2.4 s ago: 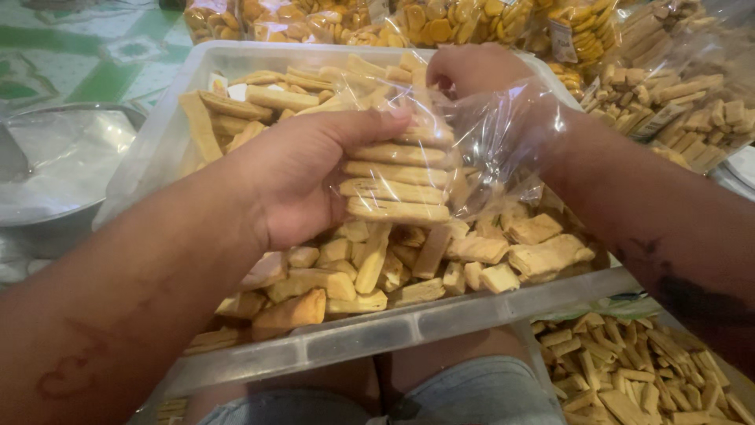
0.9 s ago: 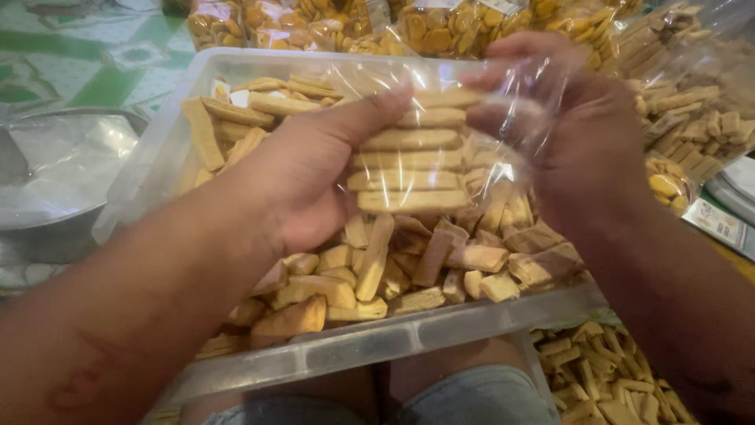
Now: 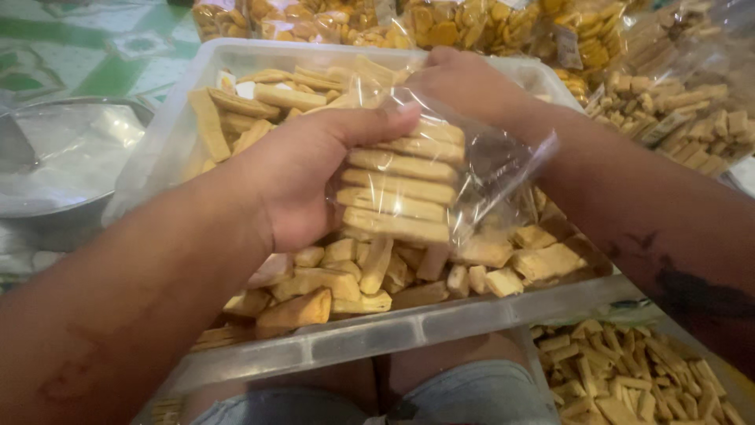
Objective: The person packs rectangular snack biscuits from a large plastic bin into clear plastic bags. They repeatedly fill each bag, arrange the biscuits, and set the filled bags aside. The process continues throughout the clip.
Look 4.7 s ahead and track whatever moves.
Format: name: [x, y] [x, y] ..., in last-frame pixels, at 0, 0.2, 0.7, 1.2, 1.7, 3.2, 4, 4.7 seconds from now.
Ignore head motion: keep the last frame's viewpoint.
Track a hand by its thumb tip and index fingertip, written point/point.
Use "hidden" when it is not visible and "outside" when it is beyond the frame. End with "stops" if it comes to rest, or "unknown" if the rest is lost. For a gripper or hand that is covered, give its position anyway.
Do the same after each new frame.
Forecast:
clear plastic bag of stacked biscuits: [422, 175] [412, 149] [401, 120] [410, 133] [414, 142] [408, 148] [396, 135] [391, 118]
long rectangular biscuit: hidden hidden [500, 71] [479, 81] [444, 104] hidden hidden hidden
rectangular biscuit: hidden hidden hidden hidden hidden hidden [565, 148] [533, 149]
left hand: [409, 110]/[423, 132] [384, 89]/[396, 109] [352, 55]/[375, 79] [376, 70]/[405, 99] [423, 87]/[442, 105] [408, 106]/[419, 124] [384, 91]/[391, 111] [370, 76]/[385, 88]
right hand: [413, 109]/[389, 96] [440, 74]/[434, 64] [544, 68]/[553, 59] [510, 96]/[528, 89] [477, 124]/[493, 116] [485, 121]/[485, 105] [596, 119]/[598, 125] [559, 111]/[545, 110]

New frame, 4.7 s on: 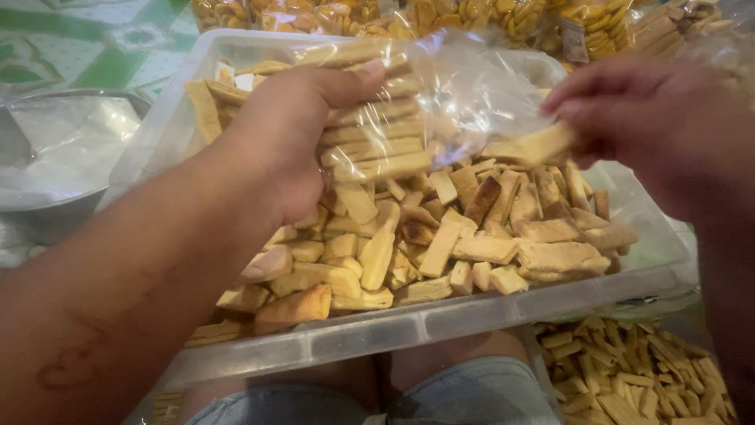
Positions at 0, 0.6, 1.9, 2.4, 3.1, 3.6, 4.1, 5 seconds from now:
clear plastic bag of stacked biscuits: [395, 112] [366, 75] [366, 84] [379, 98] [392, 122] [405, 144] [405, 133] [399, 143]
long rectangular biscuit: hidden hidden [537, 70] [545, 55] [480, 90] [467, 119] [436, 98] hidden
left hand: [374, 68]/[389, 81] [329, 27]/[349, 39] [335, 31]/[359, 45] [350, 46]/[372, 64] [385, 72]/[403, 96] [424, 114]/[438, 111] [376, 75]/[397, 90] [356, 101]/[359, 100]
right hand: [568, 105]/[553, 104] [390, 236]/[367, 211] [547, 58]/[526, 8] [554, 95]/[539, 77] [502, 102]/[499, 84] [486, 141]/[477, 116] [485, 117]/[475, 121] [486, 168]/[482, 157]

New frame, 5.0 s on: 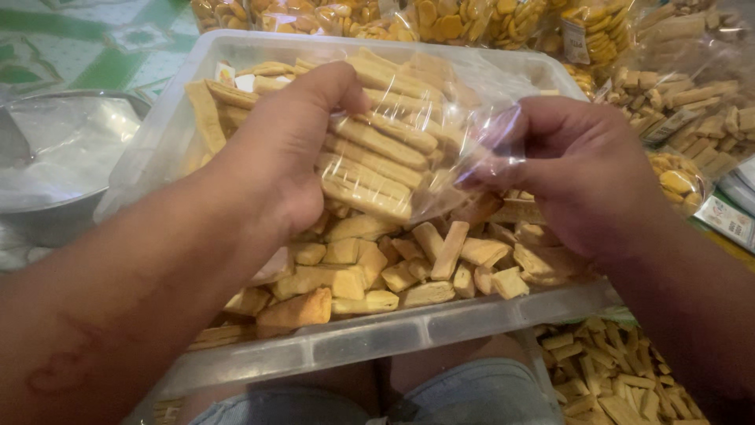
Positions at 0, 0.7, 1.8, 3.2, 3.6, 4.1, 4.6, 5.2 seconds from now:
clear plastic bag of stacked biscuits: [401, 142] [399, 138] [416, 159] [416, 161] [420, 171] [426, 174] [437, 155] [455, 160]
left hand: [358, 99]/[361, 98] [358, 93]/[366, 93] [429, 146]/[442, 151] [429, 136]/[434, 126] [447, 160]/[451, 150] [455, 164]/[467, 150] [402, 104]/[426, 121] [428, 129]/[435, 87]
right hand: [489, 168]/[485, 156] [485, 160]/[488, 162] [492, 148]/[481, 139] [496, 131]/[468, 149] [501, 152]/[465, 155] [472, 144]/[454, 144] [527, 87]/[533, 103] [494, 117]/[479, 100]

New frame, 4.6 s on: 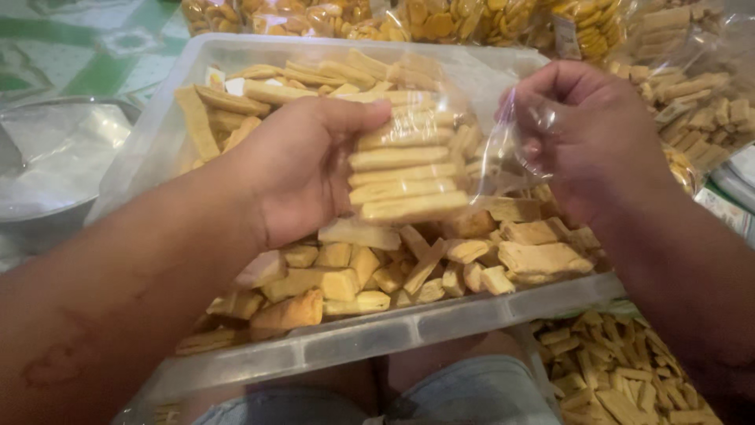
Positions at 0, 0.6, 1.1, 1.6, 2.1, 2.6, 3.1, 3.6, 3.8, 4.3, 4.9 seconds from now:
clear plastic bag of stacked biscuits: [425, 156] [443, 160] [426, 184] [433, 184] [426, 172] [419, 187] [414, 190] [414, 188] [415, 189] [415, 188] [453, 137]
left hand: [388, 106]/[413, 123] [414, 131]/[422, 89] [439, 167]/[456, 130] [421, 150]/[417, 155] [412, 133]/[404, 148] [436, 155]/[425, 152] [268, 82]/[274, 80] [259, 97]/[253, 98] [261, 99]/[248, 103] [254, 85]/[233, 69] [337, 76]/[349, 22]
right hand: [512, 88]/[519, 104] [480, 118]/[466, 102] [465, 157]/[434, 132] [495, 109]/[501, 110] [487, 109]/[465, 129] [474, 134]/[458, 154] [482, 120]/[457, 152] [479, 122]/[454, 153] [479, 120]/[466, 160] [481, 124]/[480, 166] [525, 91]/[510, 117]

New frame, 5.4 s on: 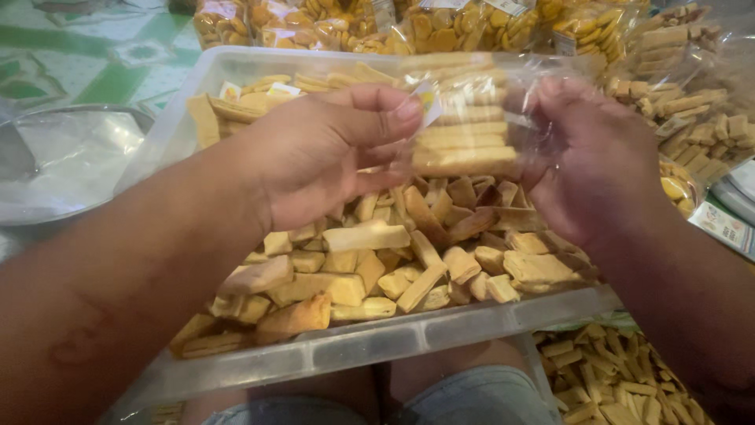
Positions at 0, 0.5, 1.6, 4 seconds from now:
clear plastic bag of stacked biscuits: [470, 118] [484, 161] [419, 125] [466, 23]
small white and yellow label: [427, 104] [468, 163] [577, 77] hidden
left hand: [407, 113]/[404, 119] [462, 164]/[453, 167] [413, 131]/[396, 90] [263, 4]/outside
right hand: [560, 84]/[527, 94] [470, 137]/[471, 96] [592, 72]/[593, 67] [507, 30]/[514, 34]

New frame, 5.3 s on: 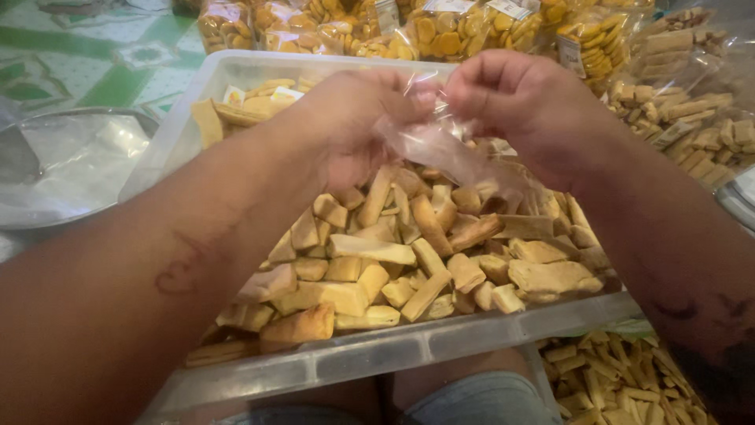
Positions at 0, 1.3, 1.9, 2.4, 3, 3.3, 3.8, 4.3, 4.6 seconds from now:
empty clear plastic bag: [439, 139] [421, 68] [348, 68] [355, 61] [316, 62] [325, 75] [316, 86] [315, 84] [318, 90]
small bunch of rectangular biscuits: hidden hidden hidden hidden hidden [419, 137] [402, 183] [403, 188] [400, 194]
left hand: [437, 93]/[451, 95] [455, 60]/[470, 76] [346, 33]/[347, 45] outside/[339, 12] [283, 40]/[298, 43] [274, 46]/[299, 46] [288, 40]/[322, 60] [271, 32]/[295, 40] [283, 31]/[290, 43]
right hand: [453, 96]/[456, 109] [450, 177]/[427, 139] [404, 205]/[367, 142] [328, 204]/[313, 145] [397, 195]/[381, 159] [426, 150]/[440, 155] [412, 179]/[411, 158] [419, 191]/[414, 176] [423, 207]/[414, 185]

